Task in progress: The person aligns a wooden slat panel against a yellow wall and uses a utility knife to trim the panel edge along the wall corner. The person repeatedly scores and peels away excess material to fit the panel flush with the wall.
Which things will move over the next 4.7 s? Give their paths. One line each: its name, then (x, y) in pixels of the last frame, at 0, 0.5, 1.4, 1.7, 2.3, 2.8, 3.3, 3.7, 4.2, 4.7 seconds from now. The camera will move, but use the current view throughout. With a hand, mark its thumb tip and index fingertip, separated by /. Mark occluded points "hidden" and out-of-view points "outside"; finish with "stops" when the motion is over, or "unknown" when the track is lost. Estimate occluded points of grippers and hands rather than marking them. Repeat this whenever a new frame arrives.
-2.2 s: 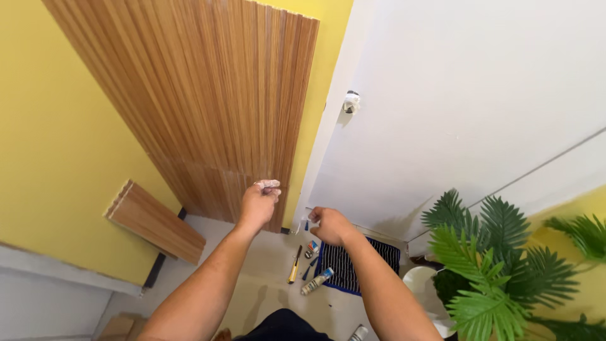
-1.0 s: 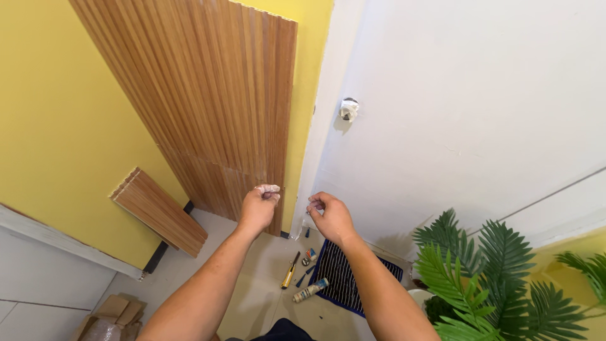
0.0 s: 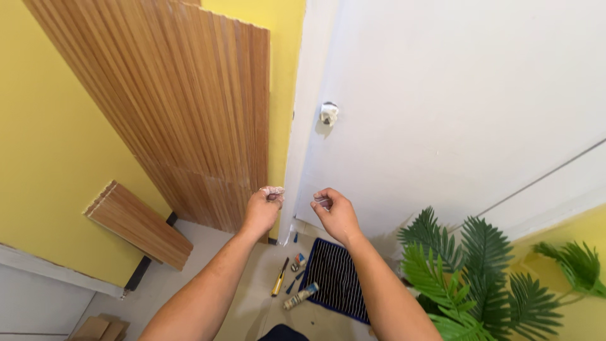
left hand: (282, 198)/(281, 193) (239, 170)/(241, 163) (195, 134)/(201, 125) (212, 144)/(219, 135) (243, 159)/(244, 135) (194, 167)/(194, 128) (146, 150)/(154, 130) (141, 142)/(150, 126) (156, 139)/(165, 124) (191, 132)/(197, 118)
right hand: (313, 203)/(316, 198) (266, 166)/(268, 159) (214, 128)/(217, 120) (251, 136)/(253, 130) (286, 169)/(292, 157) (234, 169)/(247, 143) (186, 155)/(195, 136) (189, 141)/(197, 143) (196, 141)/(204, 143) (253, 134)/(260, 136)

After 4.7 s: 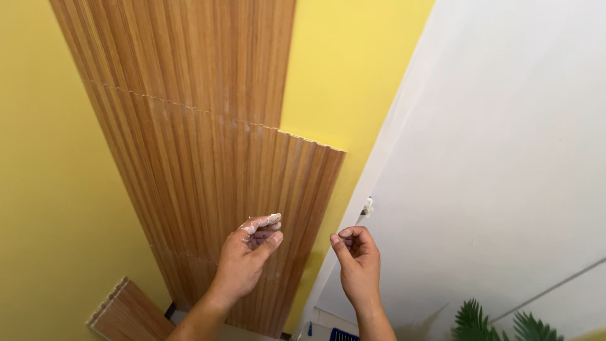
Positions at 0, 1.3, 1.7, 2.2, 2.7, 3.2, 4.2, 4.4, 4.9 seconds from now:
left hand: (278, 236)/(278, 219) (346, 185)/(336, 173) (339, 198)/(332, 186) (326, 246)/(320, 235) (291, 285)/(291, 274) (268, 316)/(269, 305) (294, 307)/(291, 268) (265, 324)/(265, 272) (174, 302)/(198, 251)
right hand: (335, 235)/(341, 237) (343, 177)/(340, 176) (351, 184)/(349, 183) (361, 208)/(358, 230) (354, 254)/(355, 258) (349, 317)/(349, 318) (366, 316)/(358, 299) (319, 318)/(321, 308) (277, 308)/(271, 291)

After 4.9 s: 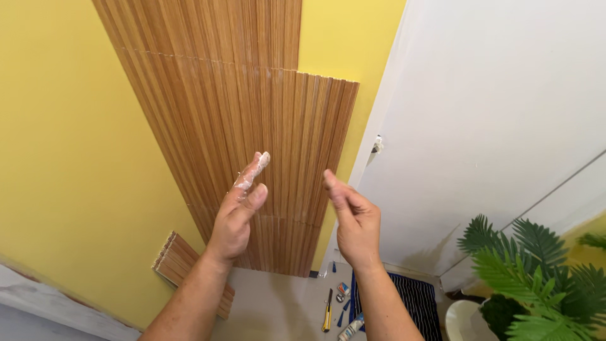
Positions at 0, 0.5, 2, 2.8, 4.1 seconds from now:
left hand: (260, 190)/(264, 161) (215, 182)/(246, 162) outside outside (351, 250)/(348, 253)
right hand: (335, 193)/(327, 185) (357, 189)/(333, 177) outside outside (389, 225)/(393, 230)

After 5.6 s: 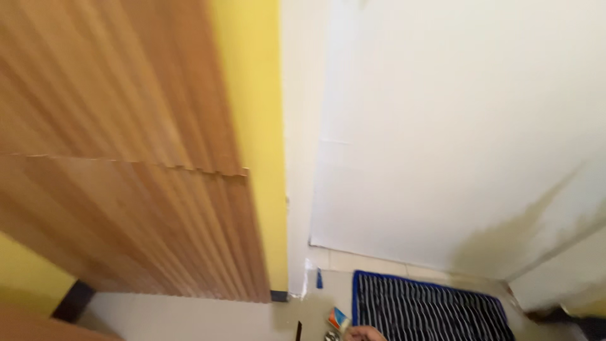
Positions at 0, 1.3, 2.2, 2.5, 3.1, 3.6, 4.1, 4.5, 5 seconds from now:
yellow utility knife: (298, 332) outside (52, 107) (73, 70) (47, 6) hidden hidden hidden hidden

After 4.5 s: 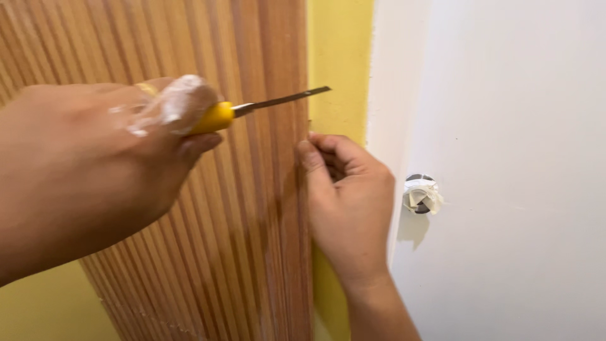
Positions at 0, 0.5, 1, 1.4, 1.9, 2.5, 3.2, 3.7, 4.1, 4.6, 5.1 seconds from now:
yellow utility knife: (225, 114) (191, 36) (244, 48) (221, 50) (206, 48) (196, 51) (203, 58) (202, 72) (207, 72) (217, 75) (191, 76)
left hand: (212, 136)/(195, 117) (186, 71)/(159, 45) (239, 139)/(237, 93) (227, 176)/(230, 161) (213, 167)/(224, 175) (217, 172)/(220, 185) (222, 180)/(223, 186) (220, 182)/(224, 201) (219, 189)/(228, 200) (217, 191)/(229, 183) (187, 157)/(204, 177)
right hand: (304, 142)/(303, 137) (308, 149)/(311, 144) (305, 174)/(309, 168) (299, 189)/(300, 187) (293, 196)/(292, 206) (289, 196)/(297, 199) (288, 200)/(301, 193) (293, 197)/(307, 191) (290, 195)/(297, 199) (290, 190)/(293, 194) (297, 177)/(298, 176)

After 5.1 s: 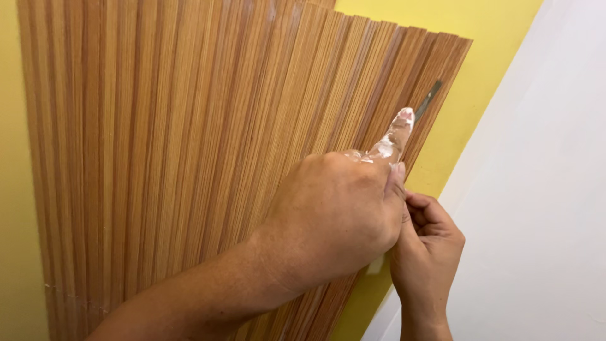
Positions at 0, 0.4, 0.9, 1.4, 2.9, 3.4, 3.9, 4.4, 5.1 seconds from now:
yellow utility knife: (419, 113) (388, 148) (387, 103) (373, 98) (343, 129) (354, 127) (371, 106) (380, 99) (370, 105)
left hand: (397, 176)/(377, 191) (390, 162)/(394, 102) (393, 117)/(403, 58) (370, 118)/(389, 57) (341, 146)/(326, 143) (355, 141)/(365, 103) (378, 121)/(392, 67) (391, 111)/(387, 67) (372, 114)/(382, 67)
right hand: (399, 199)/(391, 197) (412, 165)/(404, 161) (418, 129)/(409, 131) (415, 130)/(405, 131) (407, 152)/(406, 145) (401, 152)/(398, 151) (397, 143)/(393, 151) (399, 141)/(393, 147) (424, 115)/(420, 121)

